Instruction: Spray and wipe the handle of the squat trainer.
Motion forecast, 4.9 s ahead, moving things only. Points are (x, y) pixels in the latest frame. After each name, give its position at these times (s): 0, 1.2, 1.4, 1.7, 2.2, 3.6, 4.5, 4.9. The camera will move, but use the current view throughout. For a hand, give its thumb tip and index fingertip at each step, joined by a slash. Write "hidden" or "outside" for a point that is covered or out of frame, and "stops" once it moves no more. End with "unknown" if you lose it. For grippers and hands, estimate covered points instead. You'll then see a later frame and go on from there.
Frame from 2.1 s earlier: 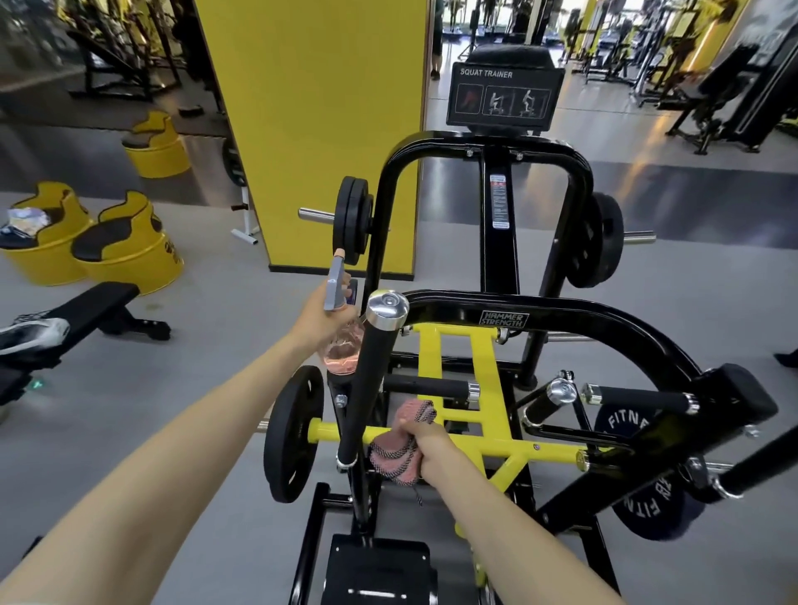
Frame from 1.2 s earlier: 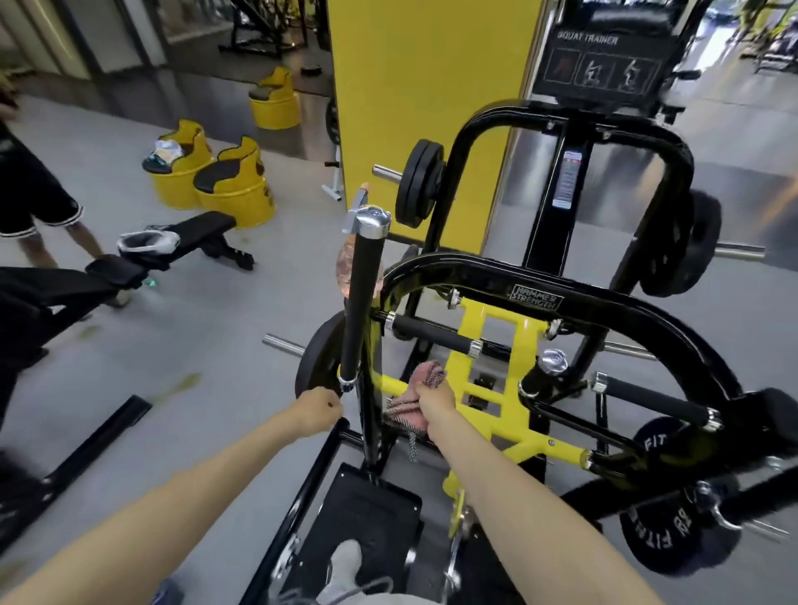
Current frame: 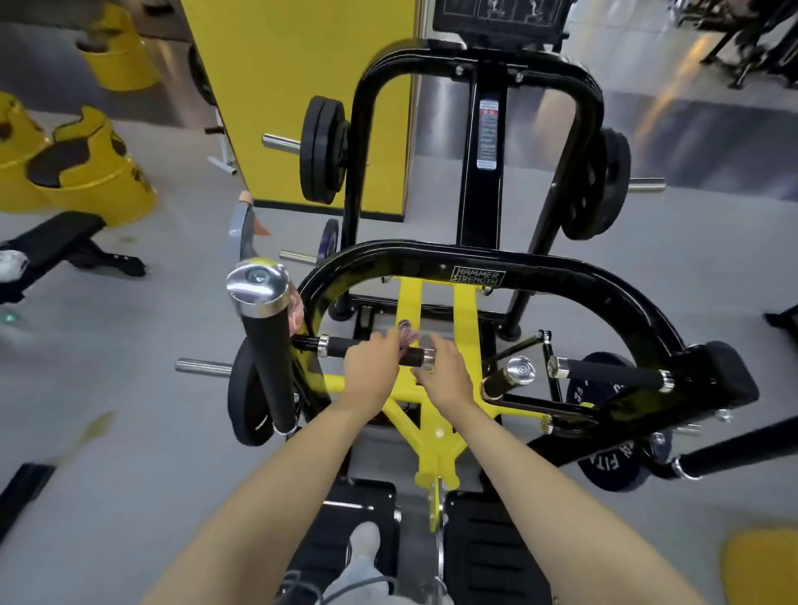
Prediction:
pink cleaning cloth: (404, 336) (432, 335) (426, 310) (414, 352) (337, 337) (413, 376) (374, 374) (427, 394)
left hand: (394, 357)/(386, 353) (425, 339)/(423, 341) (421, 311)/(421, 317) (422, 335)/(416, 338) (368, 331)/(364, 321) (403, 374)/(413, 372) (362, 366)/(372, 356) (419, 383)/(430, 379)
right hand: (413, 370)/(426, 337) (437, 367)/(427, 364) (425, 363)/(425, 347) (428, 363)/(426, 349) (432, 365)/(427, 359) (428, 367)/(423, 356) (429, 367)/(425, 362) (437, 367)/(426, 358)

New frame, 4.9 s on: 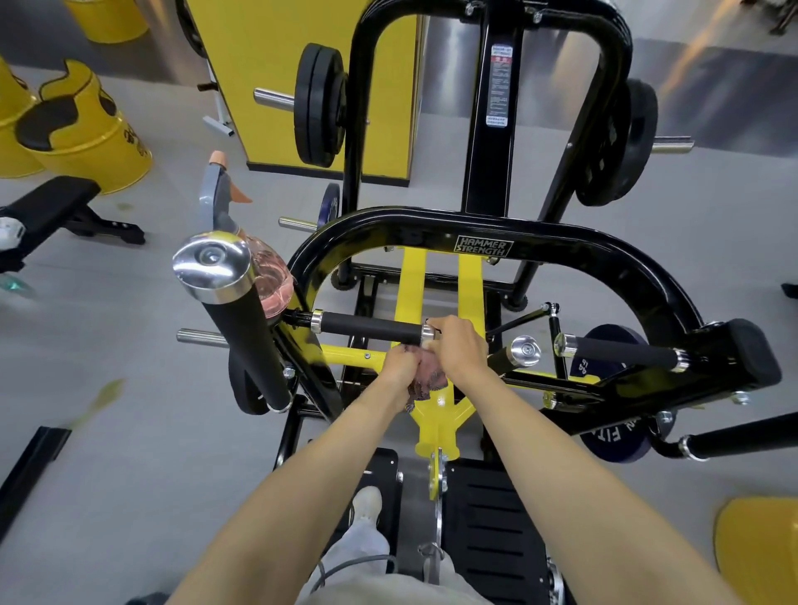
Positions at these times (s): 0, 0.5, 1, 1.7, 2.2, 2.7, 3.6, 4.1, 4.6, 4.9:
pink cleaning cloth: (425, 372) (386, 349) (341, 344) (403, 322) (417, 329) (416, 328) (342, 298) (337, 299) (331, 306) (316, 327)
left hand: (418, 361)/(429, 357) (378, 345)/(393, 343) (320, 335)/(323, 332) (452, 340)/(439, 337) (440, 364)/(429, 362) (386, 361)/(385, 365) (331, 343)/(335, 306) (335, 319)/(330, 315) (324, 334)/(324, 303) (317, 339)/(314, 324)
right hand: (436, 344)/(425, 334) (433, 345)/(425, 343) (433, 345)/(427, 348) (454, 376)/(449, 348) (456, 408)/(443, 388) (443, 404)/(435, 404) (417, 337)/(410, 297) (383, 329)/(372, 328) stops

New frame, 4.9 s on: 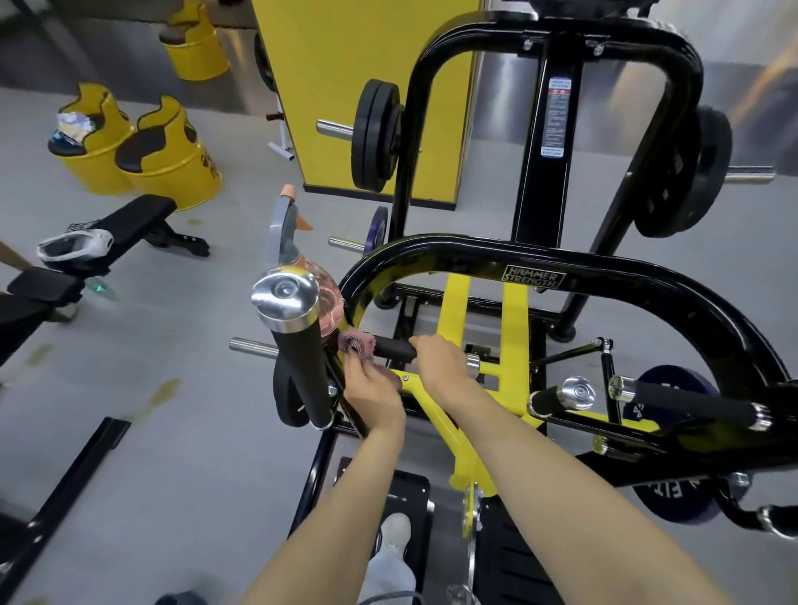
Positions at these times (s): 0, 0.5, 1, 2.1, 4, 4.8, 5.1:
pink spray bottle with grey trigger head: (319, 289) (319, 289) (319, 289) (319, 289) (374, 369) (374, 408) (394, 421)
pink cleaning cloth: (362, 349) (367, 366) (382, 334) (382, 393) (261, 317) (318, 275) (347, 292)
left hand: (362, 361)/(360, 346) (360, 370)/(353, 350) (360, 350)/(368, 331) (381, 395)/(381, 371) (259, 307)/(282, 292) (307, 287)/(326, 279) (333, 294)/(350, 301)
right hand: (428, 355)/(414, 351) (431, 355)/(416, 346) (426, 354)/(415, 344) (405, 372)/(413, 328) (333, 318)/(326, 320) (343, 355)/(345, 358) (369, 367)/(377, 368)

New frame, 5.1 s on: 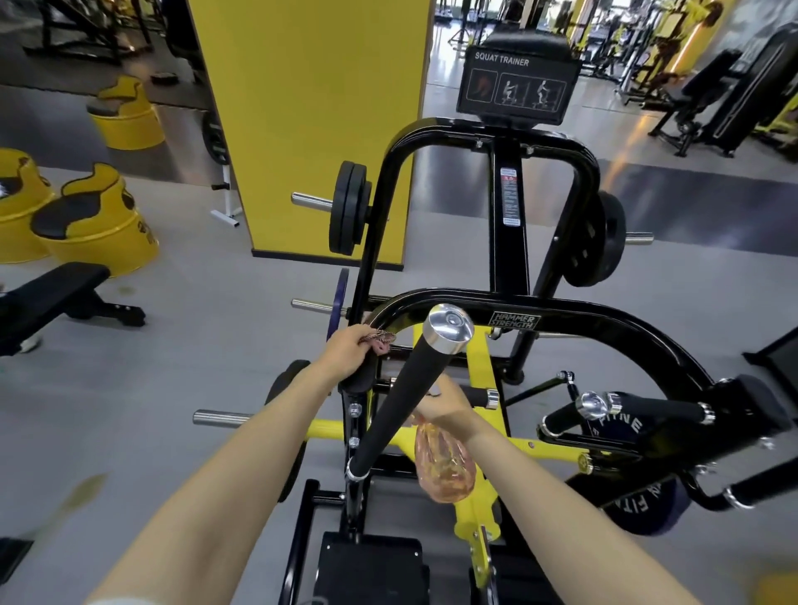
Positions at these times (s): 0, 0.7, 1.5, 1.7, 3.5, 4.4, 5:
pink cleaning cloth: (379, 341) (364, 376) (368, 328) (349, 337) (347, 360) (322, 403) (324, 434)
left hand: (367, 343)/(382, 348) (344, 377)/(361, 363) (359, 330)/(364, 338) (349, 336)/(355, 338) (351, 412)/(361, 397) (305, 404)/(319, 399) (326, 414)/(333, 412)

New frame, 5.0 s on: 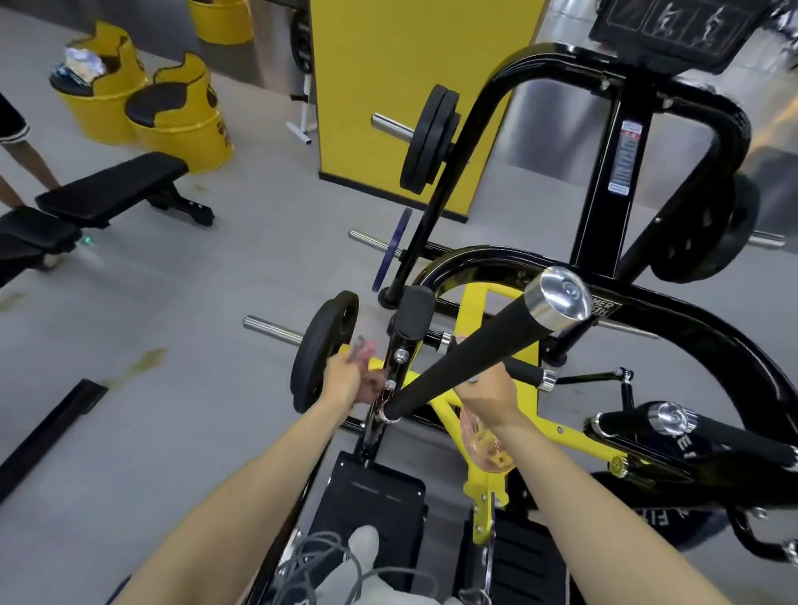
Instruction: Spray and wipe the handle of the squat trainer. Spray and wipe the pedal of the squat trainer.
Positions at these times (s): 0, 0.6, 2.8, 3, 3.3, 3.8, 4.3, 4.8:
pink spray bottle with grey trigger head: (483, 432) (475, 433) (527, 552) (536, 586) outside outside outside outside
pink cleaning cloth: (365, 371) (380, 314) (351, 483) (362, 531) (389, 540) (357, 568) outside outside
left hand: (371, 352)/(378, 352) (378, 292)/(392, 310) (362, 458)/(346, 458) (340, 514)/(353, 523) (385, 510)/(391, 521) (372, 543)/(370, 554) (368, 600)/outside (366, 598)/(362, 602)
right hand: (454, 377)/(459, 363) (457, 382)/(460, 373) (496, 512)/(492, 492) (505, 541)/(500, 521) (491, 580)/(500, 569) (441, 602)/(447, 581) outside outside/(404, 604)

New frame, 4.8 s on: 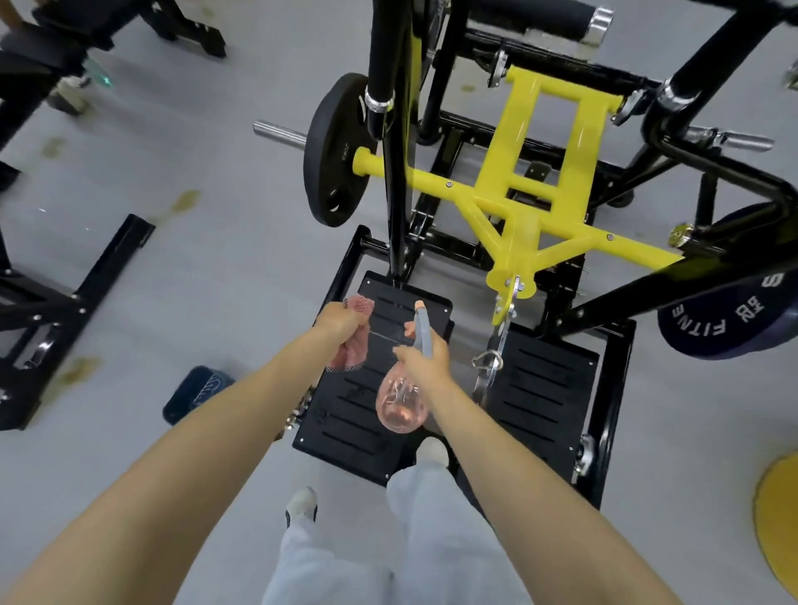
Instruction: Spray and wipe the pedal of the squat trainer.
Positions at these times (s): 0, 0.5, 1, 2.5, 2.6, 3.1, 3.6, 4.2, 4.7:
pink spray bottle with grey trigger head: (403, 392) (329, 398) (325, 380) (326, 464) (332, 463) (401, 461) (476, 471) (483, 474) (460, 474)
pink cleaning cloth: (353, 334) (338, 353) (323, 359) (335, 417) (334, 417) (370, 433) (420, 454) (422, 448) (392, 430)
left hand: (364, 320)/(361, 328) (350, 339)/(346, 349) (333, 350)/(332, 354) (343, 409)/(338, 409) (342, 410)/(337, 411) (381, 429)/(376, 430) (433, 450)/(427, 448) (432, 445)/(427, 446) (396, 420)/(401, 418)
right hand: (398, 352)/(403, 330) (352, 359)/(351, 358) (352, 352)/(351, 351) (354, 442)/(356, 443) (359, 439)/(361, 439) (433, 447)/(422, 461) (480, 473)/(485, 469) (473, 476)/(493, 477) (397, 428)/(393, 427)

